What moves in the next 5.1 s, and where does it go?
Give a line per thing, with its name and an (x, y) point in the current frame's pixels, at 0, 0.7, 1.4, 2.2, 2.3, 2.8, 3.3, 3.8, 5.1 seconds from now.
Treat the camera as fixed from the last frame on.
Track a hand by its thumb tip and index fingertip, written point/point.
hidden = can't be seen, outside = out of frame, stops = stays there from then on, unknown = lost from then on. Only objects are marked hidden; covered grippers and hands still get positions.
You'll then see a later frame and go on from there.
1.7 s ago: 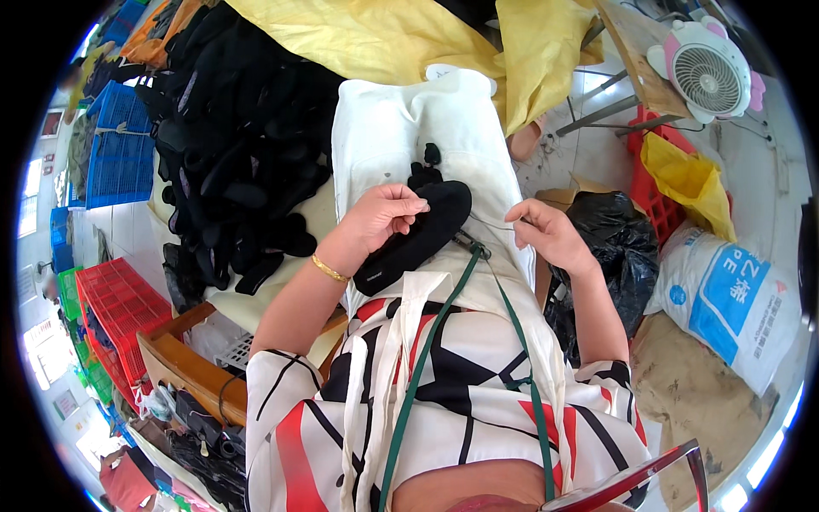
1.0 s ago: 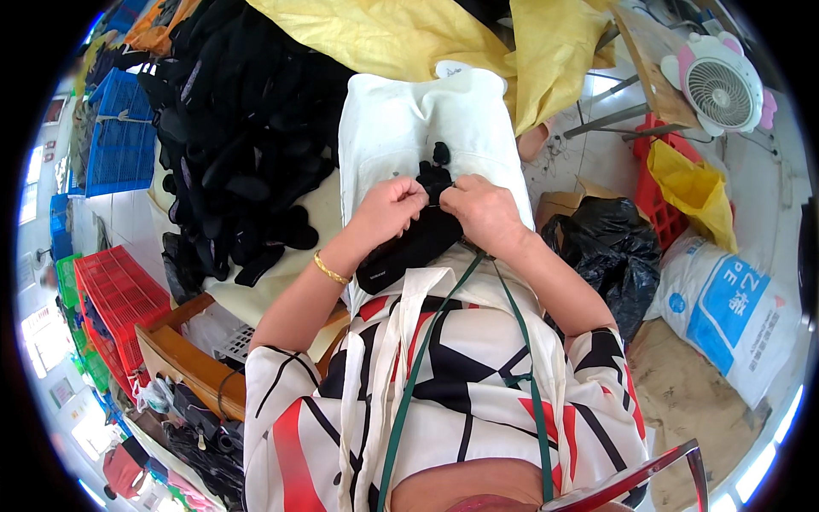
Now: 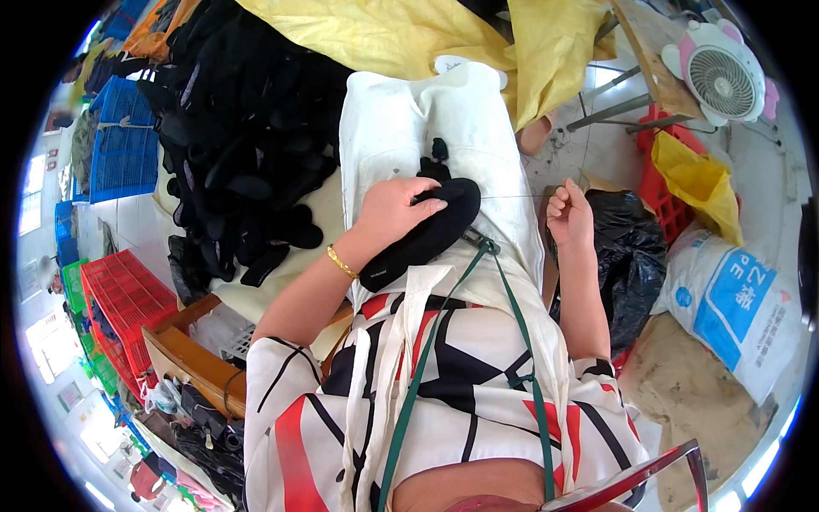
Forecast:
needle with black thread: (558, 193) (533, 185) (455, 214) (439, 196) (473, 185) (575, 187) (624, 144) (479, 176) (451, 198)
right hand: (569, 181)/(567, 181) (543, 187)/(543, 181) (470, 225)/(468, 219) (451, 192)/(451, 191) (489, 175)/(486, 179) (587, 180)/(584, 179) (640, 149)/(635, 152) (494, 186)/(493, 182) (458, 207)/(473, 203)

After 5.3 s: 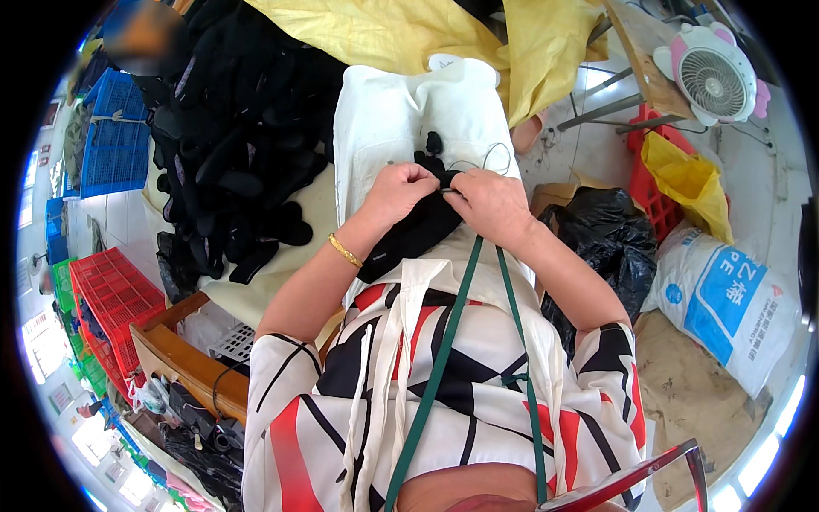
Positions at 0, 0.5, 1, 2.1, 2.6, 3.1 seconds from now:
black fabric shoe: (417, 227) (423, 222) (429, 222) (415, 212) outside hidden
needle with black thread: (445, 191) (468, 185) (524, 194) (478, 194) (494, 51) (496, 131)
left hand: (437, 182)/(435, 185) (434, 186)/(433, 187) (426, 213)/(421, 217) (448, 233)/(424, 234) (387, 193)/(386, 186) (427, 157)/(423, 145)
right hand: (452, 198)/(465, 195) (465, 212)/(476, 198) (545, 199)/(541, 201) (467, 200)/(464, 213) (505, 35)/(480, 43) (501, 127)/(489, 139)

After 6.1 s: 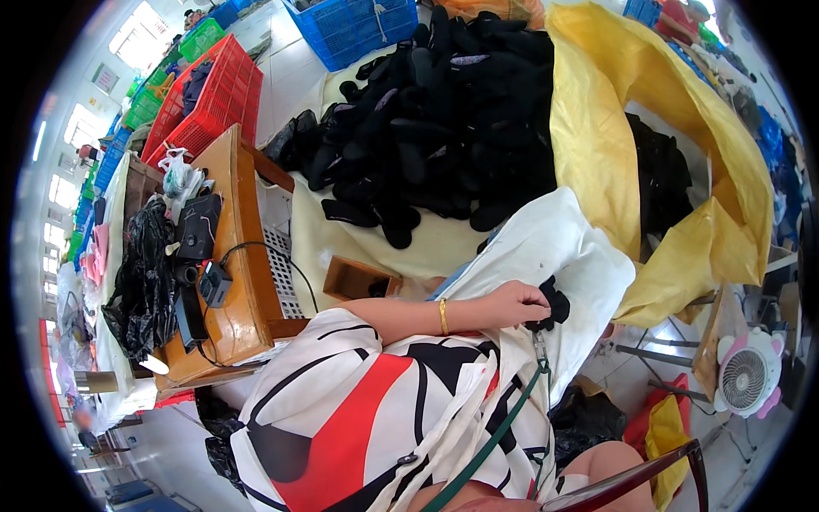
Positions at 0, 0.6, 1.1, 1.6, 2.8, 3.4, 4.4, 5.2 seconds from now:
needle with black thread: hidden hidden hidden hidden (542, 345) (531, 349) (547, 331) (574, 333)
left hand: (549, 314)/(548, 316) (548, 314)/(547, 317) (547, 312)/(547, 313) (545, 310)/(548, 304) (526, 334)/(539, 334) (523, 345)/(538, 342) (529, 339)/(537, 334) (535, 316)/(543, 312)

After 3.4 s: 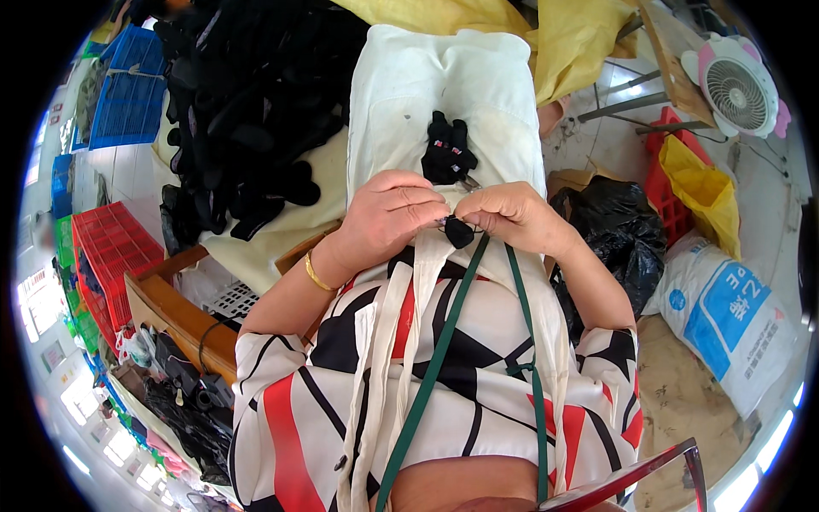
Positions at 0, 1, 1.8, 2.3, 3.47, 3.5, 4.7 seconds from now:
needle with black thread: (449, 218) (452, 182) (469, 169) (585, 141) (518, 98) (520, 100) (527, 107)
small black fabric bow: (457, 232) (455, 205) hidden hidden (535, 86) (536, 88) (546, 92)
left hand: (436, 221)/(444, 209) (439, 208)/(443, 196) (427, 179)/(429, 168) (448, 181)/(446, 175) (387, 132)/(380, 137) (390, 132)/(381, 137) (425, 88)/(413, 97)
right hand: (469, 220)/(460, 214) (459, 188)/(455, 180) (485, 166)/(478, 172) (601, 142)/(599, 137) (544, 73)/(542, 87) (547, 74)/(544, 88) (555, 80)/(551, 95)

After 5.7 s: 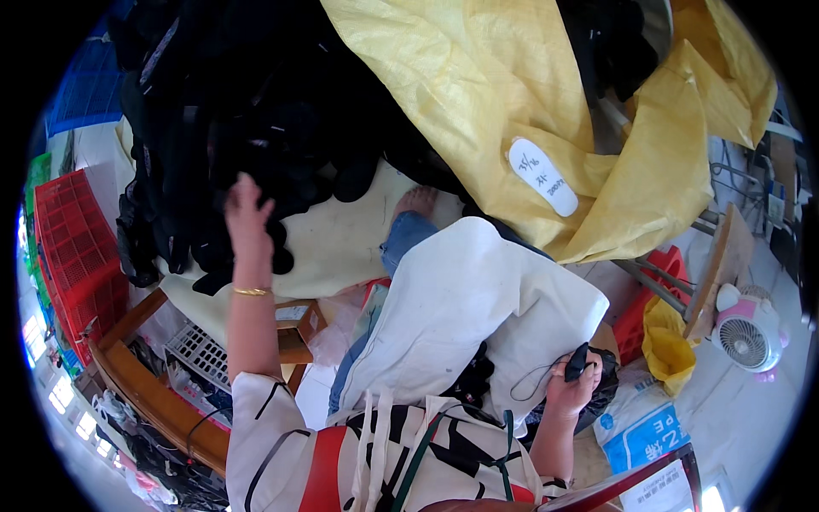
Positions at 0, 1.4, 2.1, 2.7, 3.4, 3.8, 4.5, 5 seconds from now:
needle with black thread: (557, 366) (558, 354) (556, 352) (563, 362) (556, 343) (503, 382) hidden hidden
small black fabric bow: (576, 362) (574, 351) (572, 347) (576, 364) (559, 334) (487, 374) (484, 395) (428, 403)
black fabric shoe: hidden (475, 219) hidden hidden (355, 212) (431, 334) (410, 323) (414, 344)
left hand: (258, 184)/(254, 182) (392, 286)/(392, 279) (297, 175)/(305, 170) (497, 229)/(500, 202) (320, 279)/(307, 257) (417, 443)/(395, 417) (432, 402)/(415, 379) (430, 412)/(440, 401)
right hand: (591, 369)/(582, 360) (592, 359)/(582, 352) (588, 358)/(580, 349) (592, 368)/(580, 366) (575, 343)/(568, 341) (513, 379)/(502, 376) (508, 397)/(499, 398) (431, 411)/(428, 399)

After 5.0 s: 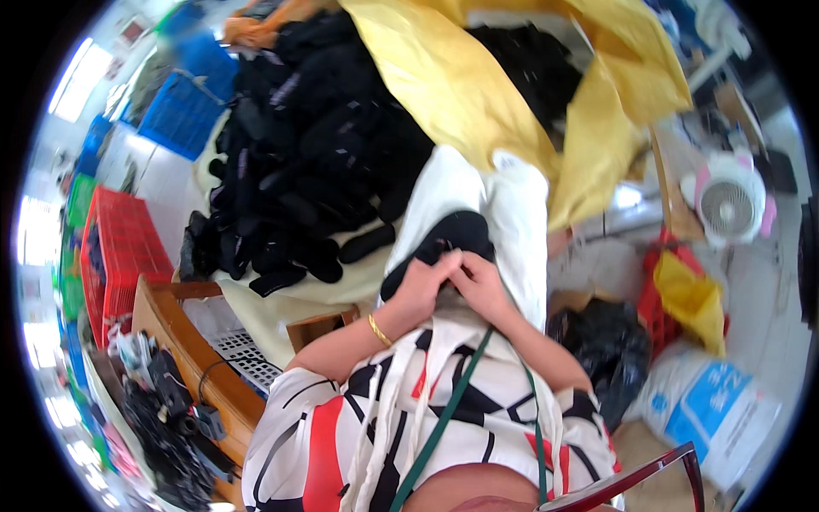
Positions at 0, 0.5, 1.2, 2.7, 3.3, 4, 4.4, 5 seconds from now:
needle with black thread: hidden (586, 284) (484, 252) (481, 253) (475, 242) (507, 259) (560, 270) (606, 287)
small black fabric bow: (448, 256) (455, 261) (469, 255) (467, 258) (472, 259) (475, 240) (480, 231) (473, 249)
black fabric shoe: (438, 251) (442, 251) (448, 252) (447, 254) (444, 255) (466, 212) (477, 243) (470, 242)
left hand: (449, 254)/(457, 258) (463, 237)/(465, 244) (472, 235)/(473, 247) (472, 243)/(471, 245) (478, 249)/(482, 247) (470, 251)/(469, 237) (498, 240)/(489, 235) (476, 263)/(470, 248)
right hand: (452, 266)/(449, 262) (591, 277)/(582, 278) (489, 262)/(487, 260) (484, 263)/(483, 263) (482, 250)/(485, 246) (525, 240)/(516, 253) (581, 263)/(575, 261) (615, 287)/(612, 289)

